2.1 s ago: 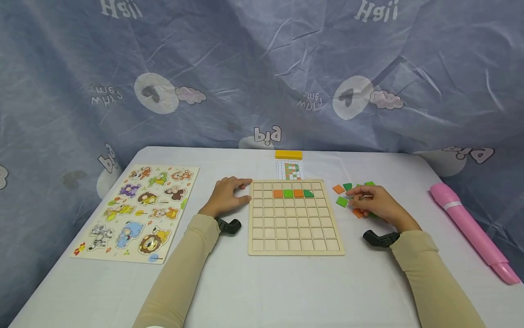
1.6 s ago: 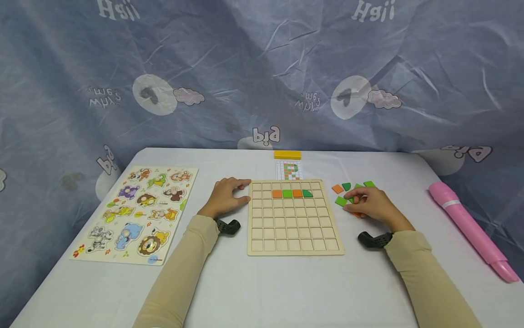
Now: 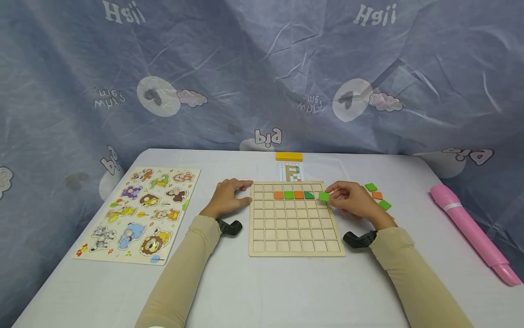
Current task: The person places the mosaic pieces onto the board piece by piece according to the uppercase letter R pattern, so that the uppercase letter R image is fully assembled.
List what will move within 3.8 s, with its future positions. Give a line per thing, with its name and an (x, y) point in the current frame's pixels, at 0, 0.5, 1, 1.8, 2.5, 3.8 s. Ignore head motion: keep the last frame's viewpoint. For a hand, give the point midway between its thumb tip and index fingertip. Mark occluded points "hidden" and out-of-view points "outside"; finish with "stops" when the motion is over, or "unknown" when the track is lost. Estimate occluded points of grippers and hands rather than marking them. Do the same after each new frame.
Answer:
light green square tile: (323, 196) (307, 196) (295, 197) (281, 203) stops
right hand: (334, 198) (317, 198) (304, 198) (290, 203) (299, 203) (373, 208)

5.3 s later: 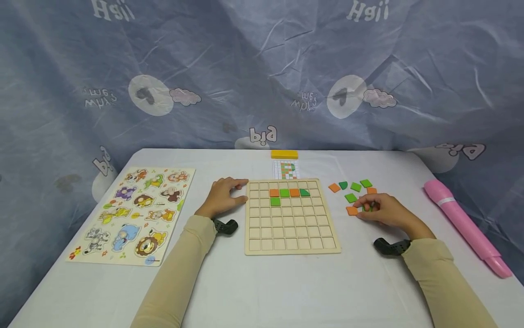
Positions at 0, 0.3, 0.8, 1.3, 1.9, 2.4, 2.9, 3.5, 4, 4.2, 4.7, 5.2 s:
orange square tile: (352, 210) (353, 210) (351, 207) (331, 206) (302, 206) (285, 208) (277, 210) stops
right hand: (361, 212) (362, 212) (361, 209) (342, 208) (311, 207) (294, 208) (286, 211) (286, 212) (308, 206) (322, 205) (358, 203) (383, 205)

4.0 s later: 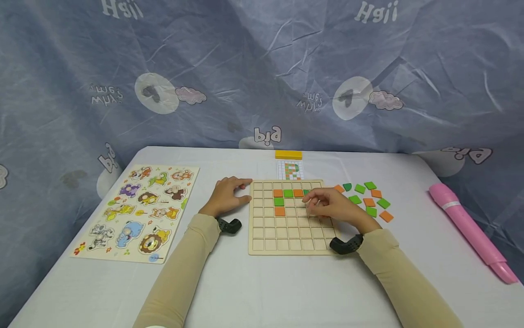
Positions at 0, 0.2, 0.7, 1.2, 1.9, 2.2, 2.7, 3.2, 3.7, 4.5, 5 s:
light green square tile: (371, 211) (371, 211) (371, 211) (371, 211) (371, 211) (371, 211) (371, 211) (372, 211) (363, 208) (324, 205) (307, 205)
right hand: (312, 207) (326, 206) (363, 205) (388, 207) (387, 210) (384, 212) (383, 213) (383, 214) (373, 210) (335, 206) (317, 207)

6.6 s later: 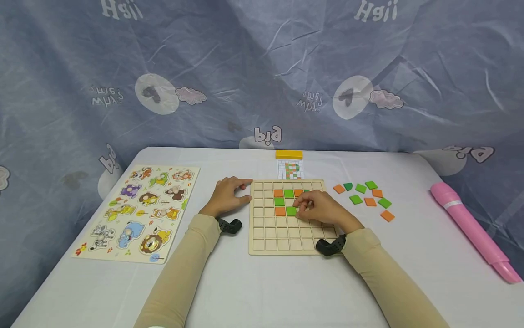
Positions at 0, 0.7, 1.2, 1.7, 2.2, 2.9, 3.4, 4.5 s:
orange square tile: (339, 189) (339, 189) (339, 189) (339, 189) (339, 189) (339, 190) (339, 189) (317, 200)
right hand: (302, 212) (319, 196) (343, 185) (349, 186) (349, 190) (348, 192) (350, 191) (327, 202)

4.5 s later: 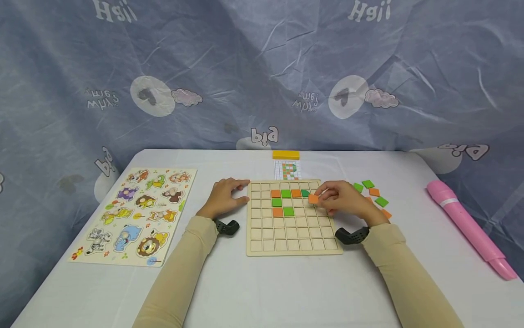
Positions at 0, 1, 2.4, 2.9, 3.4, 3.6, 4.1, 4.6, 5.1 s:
orange square tile: (314, 200) (301, 211) stops
right hand: (324, 201) (311, 212) (326, 196) (355, 184) (357, 185) (355, 187) (353, 188) (348, 189) (344, 193)

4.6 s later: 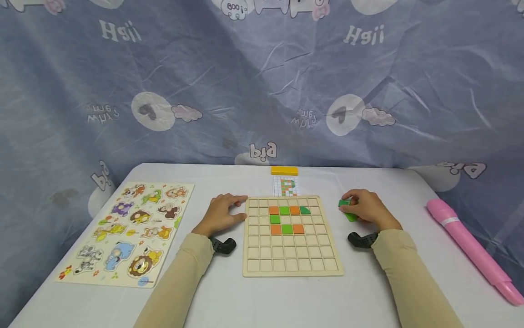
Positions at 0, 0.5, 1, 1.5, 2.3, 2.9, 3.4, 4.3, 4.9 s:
dark green quarter-circle tile: (344, 203) (339, 206) (321, 218) (314, 225) (309, 228) stops
right hand: (347, 205) (343, 209) (325, 220) (318, 228) (319, 226) (333, 211) (363, 204) (363, 216) (362, 215)

